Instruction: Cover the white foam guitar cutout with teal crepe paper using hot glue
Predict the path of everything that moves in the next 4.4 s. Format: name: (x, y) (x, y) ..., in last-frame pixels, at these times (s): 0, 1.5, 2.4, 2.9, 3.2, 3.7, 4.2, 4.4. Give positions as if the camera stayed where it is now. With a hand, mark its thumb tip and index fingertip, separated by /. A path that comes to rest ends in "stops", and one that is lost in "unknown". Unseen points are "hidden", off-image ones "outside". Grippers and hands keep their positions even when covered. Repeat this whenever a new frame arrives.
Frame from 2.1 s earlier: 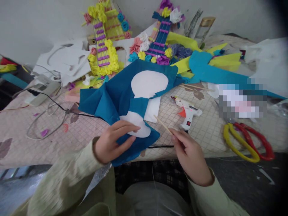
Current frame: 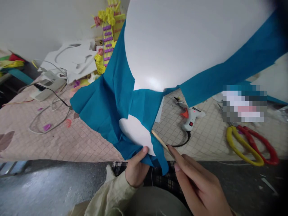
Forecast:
teal crepe paper with white foam guitar cutout: (143, 105) (141, 99) (143, 99) (144, 102) (145, 100) (147, 101) (149, 101) (149, 102)
wooden stick: (163, 144) (169, 152) (166, 147) (162, 140) (170, 143) (163, 142) stops
left hand: (148, 147)/(149, 142) (143, 147)/(144, 146) (146, 144)/(147, 141) (146, 142)/(136, 128) (145, 142)/(139, 129) (146, 142)/(140, 130) (145, 144)/(136, 130) (145, 144)/(136, 130)
right hand: (178, 170)/(168, 148) (182, 179)/(180, 161) (180, 174)/(174, 157) (176, 171)/(166, 152) (180, 170)/(176, 152) (179, 174)/(169, 154) (180, 170)/(171, 151) (181, 172)/(170, 152)

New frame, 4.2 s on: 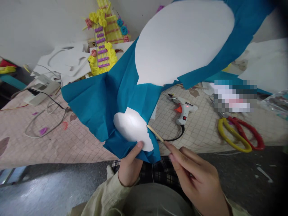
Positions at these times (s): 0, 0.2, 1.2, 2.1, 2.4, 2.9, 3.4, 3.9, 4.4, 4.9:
teal crepe paper with white foam guitar cutout: (142, 98) (143, 99) (147, 100) (143, 96) (146, 96) (142, 93) (142, 94) (141, 93) (140, 94) (138, 93)
wooden stick: (157, 135) (157, 136) (167, 138) (165, 142) (161, 142) (157, 140) (168, 140) (158, 143) (162, 138) (162, 138)
left hand: (140, 140)/(132, 127) (140, 140)/(131, 127) (140, 142)/(128, 127) (138, 140)/(134, 129) (138, 141)/(129, 126) (138, 141)/(140, 137) (135, 144)/(137, 140) (137, 142)/(140, 133) (136, 140)/(135, 132) (136, 140)/(137, 134)
right hand: (174, 161)/(164, 143) (174, 162)/(163, 144) (184, 155)/(173, 142) (177, 163)/(171, 146) (176, 167)/(167, 149) (176, 166)/(168, 149) (177, 159)/(168, 146) (169, 166)/(163, 148) (174, 161)/(168, 144) (173, 166)/(170, 145)

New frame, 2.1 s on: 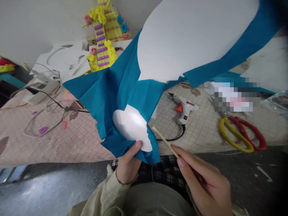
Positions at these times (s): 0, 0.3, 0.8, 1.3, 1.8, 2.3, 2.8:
teal crepe paper with white foam guitar cutout: (144, 95) (146, 95) (143, 92) (143, 93) (142, 92) (140, 93) (138, 91)
wooden stick: (166, 142) (162, 142) (158, 140) (169, 140) (159, 143) (163, 138) (163, 138)
left hand: (139, 140)/(135, 129) (139, 141)/(129, 126) (138, 141)/(141, 137) (135, 144)/(138, 140) (137, 142)/(140, 133) (137, 140)/(135, 132) (136, 140)/(137, 134)
right hand: (178, 164)/(172, 147) (177, 167)/(168, 150) (177, 167)/(169, 149) (178, 159)/(169, 146) (170, 166)/(164, 149) (175, 161)/(169, 144) (174, 167)/(171, 146)

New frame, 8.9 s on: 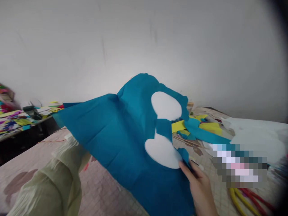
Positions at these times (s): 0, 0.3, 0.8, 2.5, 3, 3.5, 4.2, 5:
teal crepe paper with white foam guitar cutout: (161, 129) (149, 144) (146, 157) (148, 157) (148, 157) (147, 158) stops
white hot glue gun: hidden (191, 165) (191, 165) (191, 165) (203, 168) (227, 186) (236, 198) (233, 197)
right hand: (179, 161)/(182, 155) (168, 169)/(168, 160) (166, 180)/(167, 175) (191, 176)/(200, 192) (200, 179)/(201, 183) (214, 191)/(216, 190) (219, 199)/(220, 199) (219, 198)/(221, 198)

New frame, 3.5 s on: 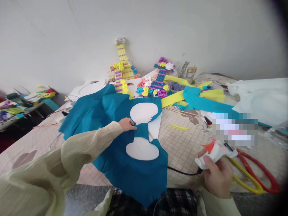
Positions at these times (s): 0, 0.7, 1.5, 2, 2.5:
white hot glue gun: (218, 151) (226, 161) (223, 161) (222, 160) (226, 161)
left hand: (137, 129)/(134, 127) (134, 128)/(135, 125) (134, 128)/(135, 125) (146, 135)/(150, 127) unknown
right hand: (204, 155)/(205, 154) (207, 162)/(208, 161) (208, 161)/(209, 161) (206, 159)/(208, 160) (224, 162)/(216, 164)

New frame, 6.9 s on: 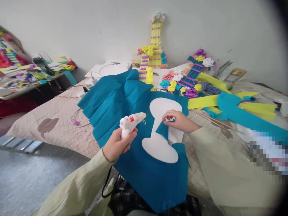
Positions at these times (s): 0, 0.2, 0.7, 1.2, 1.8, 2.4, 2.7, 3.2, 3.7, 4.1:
white hot glue gun: (131, 122) (138, 122) (146, 120) (147, 121) (147, 124) (144, 128) (143, 130) (136, 126) (127, 127) (126, 127)
left hand: (138, 132)/(136, 132) (144, 130)/(140, 133) (148, 124)/(143, 133) (149, 125)/(142, 134) (148, 129)/(138, 142) (145, 134)/(136, 148) (145, 136)/(133, 153) (138, 131)/(134, 141) (126, 134)/(132, 139) (123, 135)/(133, 139)
right hand: (164, 122)/(163, 123) (174, 126)/(172, 126) (182, 128)/(182, 130) (183, 128)/(183, 130) (184, 128)/(183, 130) (183, 128)/(183, 130) (183, 129)/(183, 130) (183, 128)/(181, 129) (161, 120)/(160, 121) (155, 121)/(154, 122)

